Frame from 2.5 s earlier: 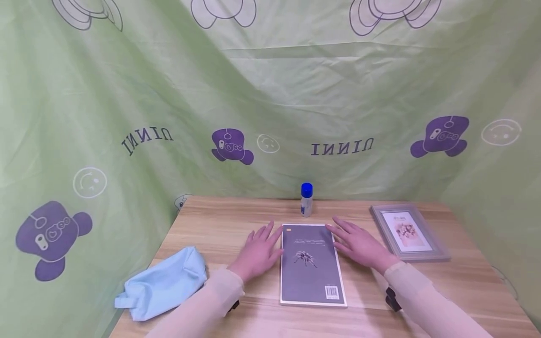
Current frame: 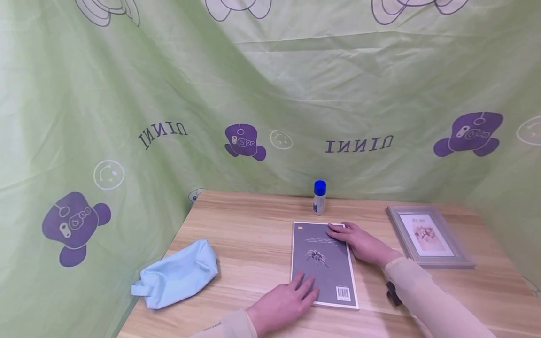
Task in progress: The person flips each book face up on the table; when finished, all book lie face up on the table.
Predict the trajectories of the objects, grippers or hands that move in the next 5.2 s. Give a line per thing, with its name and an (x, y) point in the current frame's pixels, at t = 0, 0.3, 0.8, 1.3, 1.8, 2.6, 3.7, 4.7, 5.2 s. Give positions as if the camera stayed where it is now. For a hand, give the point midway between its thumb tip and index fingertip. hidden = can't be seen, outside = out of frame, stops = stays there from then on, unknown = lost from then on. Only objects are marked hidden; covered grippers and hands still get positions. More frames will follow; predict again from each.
BK book with a colorful front cover and gray back: (322, 263) (321, 263) (319, 261) (317, 261) (312, 258) (312, 249) (311, 229) (315, 241) (317, 247)
left hand: (311, 296) (313, 297) (312, 295) (306, 292) (295, 282) (284, 261) (272, 232) (277, 229) (279, 230)
right hand: (339, 238) (339, 238) (339, 236) (339, 241) (337, 239) (344, 234) (353, 224) (350, 232) (347, 236)

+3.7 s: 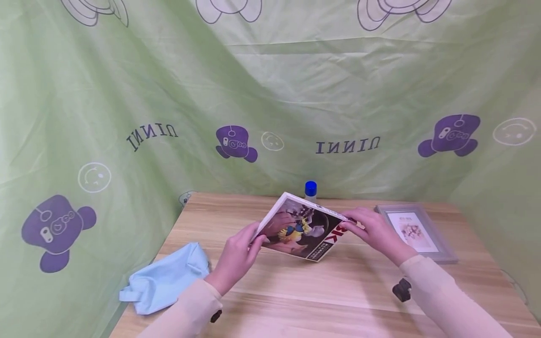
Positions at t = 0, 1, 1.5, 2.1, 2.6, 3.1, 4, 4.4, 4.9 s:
BK book with a colorful front cover and gray back: (303, 228) (306, 240) (309, 246) (310, 256) (308, 258) (309, 257) (308, 257) (305, 255) (308, 252)
left hand: (264, 233) (269, 230) (271, 230) (276, 237) (276, 241) (277, 243) (285, 225) (292, 223) (285, 226)
right hand: (343, 223) (340, 230) (338, 235) (334, 247) (333, 250) (333, 250) (326, 280) (321, 289) (330, 281)

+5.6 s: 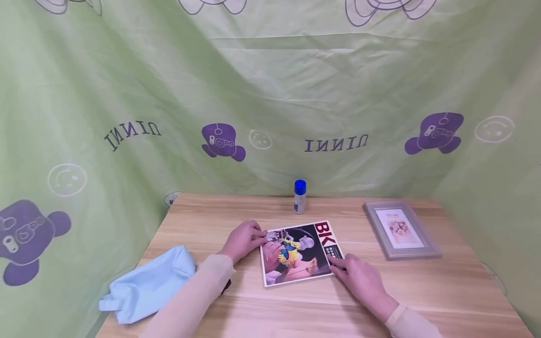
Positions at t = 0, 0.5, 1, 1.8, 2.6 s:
left hand: (267, 239) (266, 257) (270, 276) (278, 295) (281, 301)
right hand: (330, 265) (331, 254) (329, 245) (321, 239) (317, 237)

